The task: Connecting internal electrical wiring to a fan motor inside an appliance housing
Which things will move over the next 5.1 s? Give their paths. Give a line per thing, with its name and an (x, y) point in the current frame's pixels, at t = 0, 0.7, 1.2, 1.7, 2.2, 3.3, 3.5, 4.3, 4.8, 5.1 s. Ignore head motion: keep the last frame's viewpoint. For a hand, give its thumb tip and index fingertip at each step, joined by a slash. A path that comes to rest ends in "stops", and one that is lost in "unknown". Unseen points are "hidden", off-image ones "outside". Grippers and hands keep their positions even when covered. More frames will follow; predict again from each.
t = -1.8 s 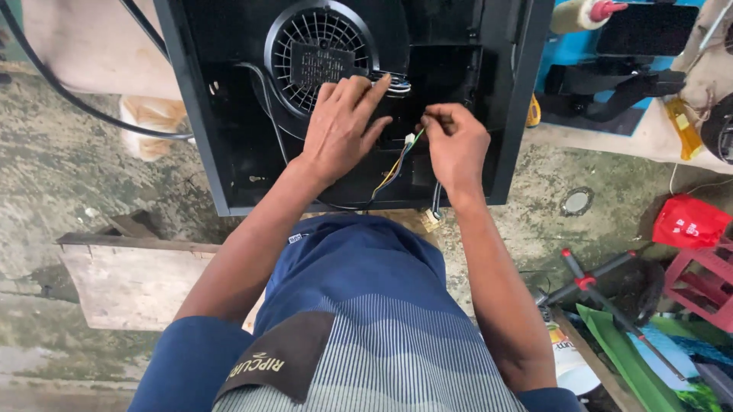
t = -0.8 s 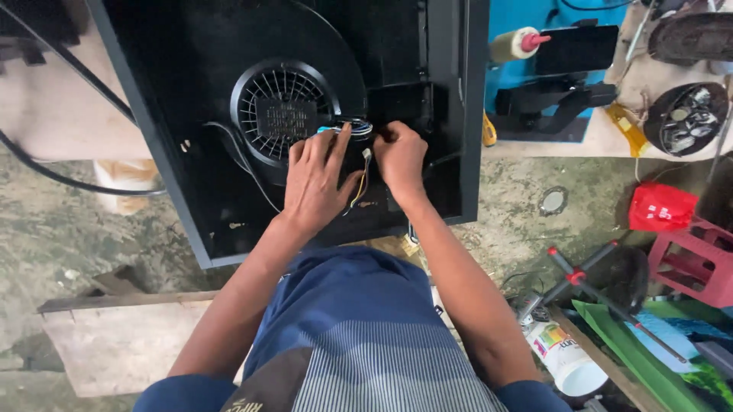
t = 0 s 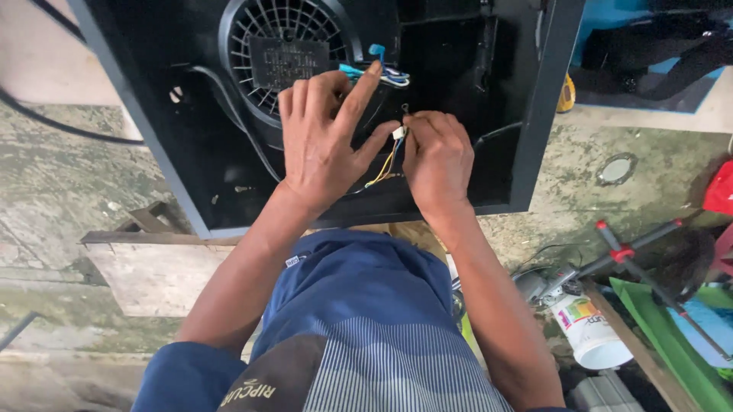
motor wires with blue connectors: (387, 74) (377, 83) (369, 78) (372, 77) (366, 82) (384, 111) stops
cord end with yellow-green ground wire and white plug: (389, 159) (388, 159) (389, 156) (390, 161) (401, 171) (393, 151) (392, 157) (396, 165) (398, 147) (397, 142)
left hand: (396, 118)/(373, 66) (365, 80)/(350, 85) (351, 78)/(336, 72) (352, 70)/(345, 70) (352, 82)/(347, 89) (396, 158)/(397, 142) (393, 159)/(395, 157) (402, 159)/(401, 155) (398, 150)/(394, 141) (395, 147)/(395, 142)
right hand: (413, 129)/(406, 117) (409, 126)/(403, 120) (416, 133)/(407, 127) (421, 134)/(410, 132) (436, 149)/(428, 142) (398, 158)/(396, 147) (410, 154)/(406, 141) (412, 128)/(409, 140) (508, 175)/(492, 179) outside

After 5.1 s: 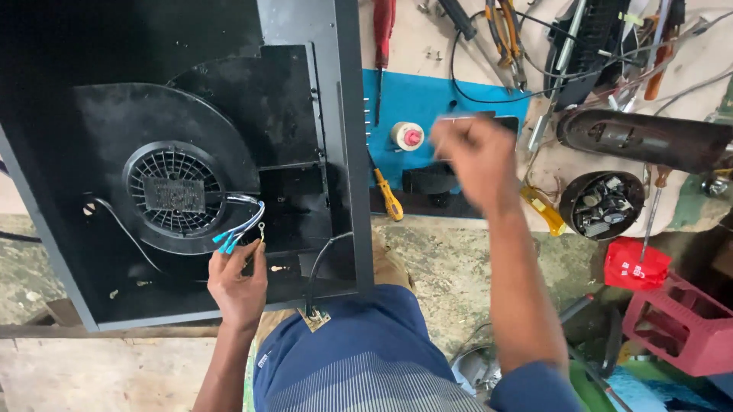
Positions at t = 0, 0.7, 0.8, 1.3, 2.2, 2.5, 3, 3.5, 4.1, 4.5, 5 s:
cord end with yellow-green ground wire and white plug: (260, 243) (257, 242) (257, 245) (262, 245) (263, 247) (263, 243) (272, 225) hidden hidden hidden hidden
small metal screw: hidden hidden (457, 59) (388, 124) (273, 234) (274, 228) hidden hidden hidden hidden hidden
left hand: (259, 246)/(257, 243) (256, 241)/(256, 242) (257, 242)/(256, 240) (262, 247)/(260, 249) (254, 256)/(255, 251) (254, 250)/(255, 246) (269, 227)/(269, 229) (260, 222)/(262, 223) (260, 221)/(264, 222) (265, 227)/(266, 225) (273, 232)/(272, 222)
right hand: (435, 139)/(433, 140) (454, 51)/(451, 43) (462, 59)/(462, 55) (298, 238)/(290, 234) (278, 234)/(274, 227) (278, 230)/(274, 221) (275, 216)/(273, 209) (282, 205)/(282, 201) (287, 205)/(286, 201) stops

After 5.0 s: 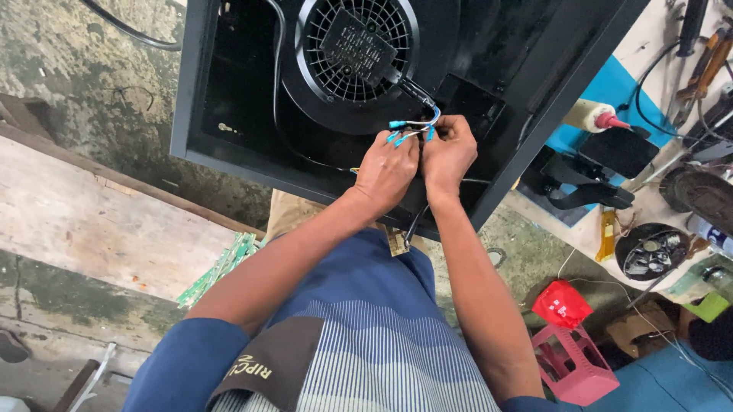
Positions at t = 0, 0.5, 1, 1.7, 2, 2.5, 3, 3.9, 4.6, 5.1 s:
yellow-handled screwdriver: (515, 184) (515, 184) (515, 184) (515, 184) (515, 184) (515, 184) (515, 184) (515, 184) (539, 197) (590, 267)
left hand: (410, 148)/(416, 137) (408, 142)/(415, 143) (406, 149)/(413, 152) (403, 153)/(408, 154) (406, 148)/(410, 153) (408, 137)/(415, 142) (389, 145)/(398, 142) (399, 138)/(415, 127) (406, 141)/(421, 125) (396, 145)/(415, 125)
right hand: (430, 128)/(433, 125) (424, 134)/(431, 124) (423, 140)/(423, 143) (426, 132)/(425, 138) (426, 131)/(425, 137) (428, 131)/(424, 135) (422, 128)/(422, 128) (511, 180)/(512, 172) (529, 209)/(552, 202) (587, 281)/(616, 273)

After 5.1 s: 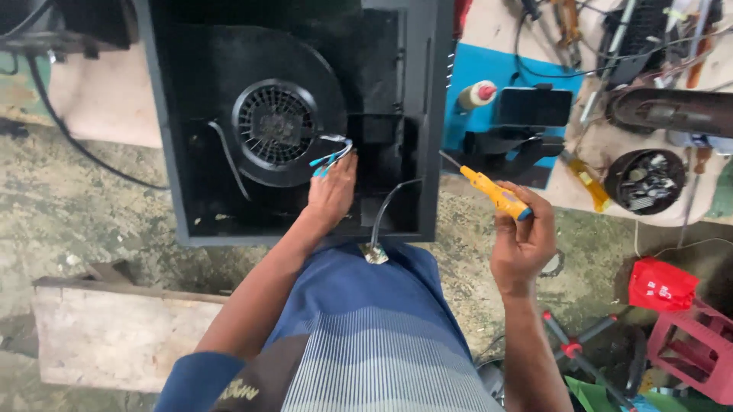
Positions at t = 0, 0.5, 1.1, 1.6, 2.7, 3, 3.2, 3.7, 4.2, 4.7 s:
yellow-handled screwdriver: (490, 191) (364, 183) (362, 179) (362, 177) (351, 166) (357, 164) (350, 168) (341, 166) (347, 156) (359, 167)
left hand: (346, 172)/(354, 152) (350, 166)/(357, 151) (350, 165)/(356, 155) (351, 164)/(356, 155) (357, 173)/(357, 167) (356, 179)/(353, 167) (357, 177)/(354, 167) (355, 168)/(357, 167) (342, 164)/(347, 162) (361, 166)/(351, 160)
right hand: (495, 204)/(515, 188) (370, 195)/(374, 177) (366, 193)/(367, 174) (365, 191)/(367, 172) (351, 184)/(333, 166) (347, 178)/(341, 158) (335, 184)/(328, 164) (340, 175)/(335, 159) (341, 168)/(334, 154) (338, 180)/(340, 158)

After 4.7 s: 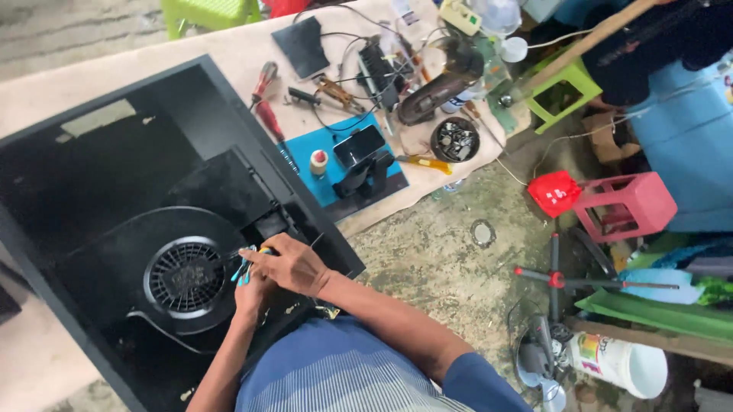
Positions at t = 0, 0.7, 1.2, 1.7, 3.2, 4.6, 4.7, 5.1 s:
left hand: (275, 258)/(268, 262) (326, 224)/(320, 215) (335, 214)/(332, 202) (286, 269)/(289, 260) (267, 293)/(266, 289) (267, 298)/(268, 300) stops
right hand: (255, 270)/(245, 254) (255, 271)/(245, 258) (253, 268)/(242, 260) (275, 253)/(269, 248) (257, 247)/(266, 231) (261, 247)/(256, 238) (260, 242)/(261, 233) (266, 252)/(255, 248)

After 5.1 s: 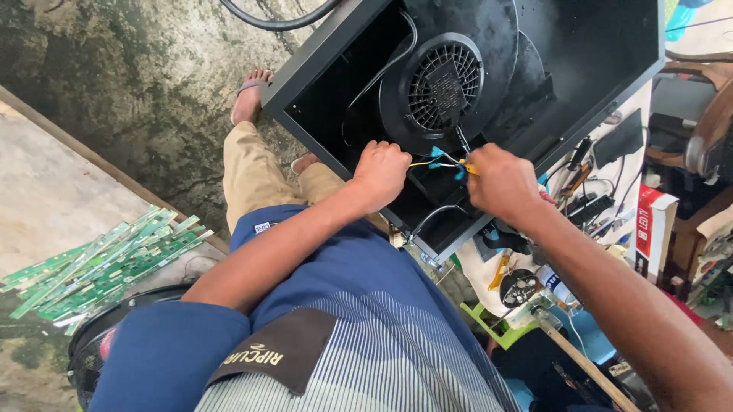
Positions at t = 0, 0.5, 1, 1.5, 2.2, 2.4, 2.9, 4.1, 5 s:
yellow-handled screwdriver: (470, 168) (460, 164) (478, 167) (464, 160) (470, 171) (477, 175) (477, 173) (470, 168) (484, 174)
right hand: (472, 179)/(472, 163) (471, 179)/(465, 174) (475, 174)/(478, 165) (475, 178)/(469, 172) (476, 183)/(474, 181) (472, 187)/(476, 171) (478, 184)/(473, 180) (469, 174)/(481, 167) (476, 183)/(486, 160)

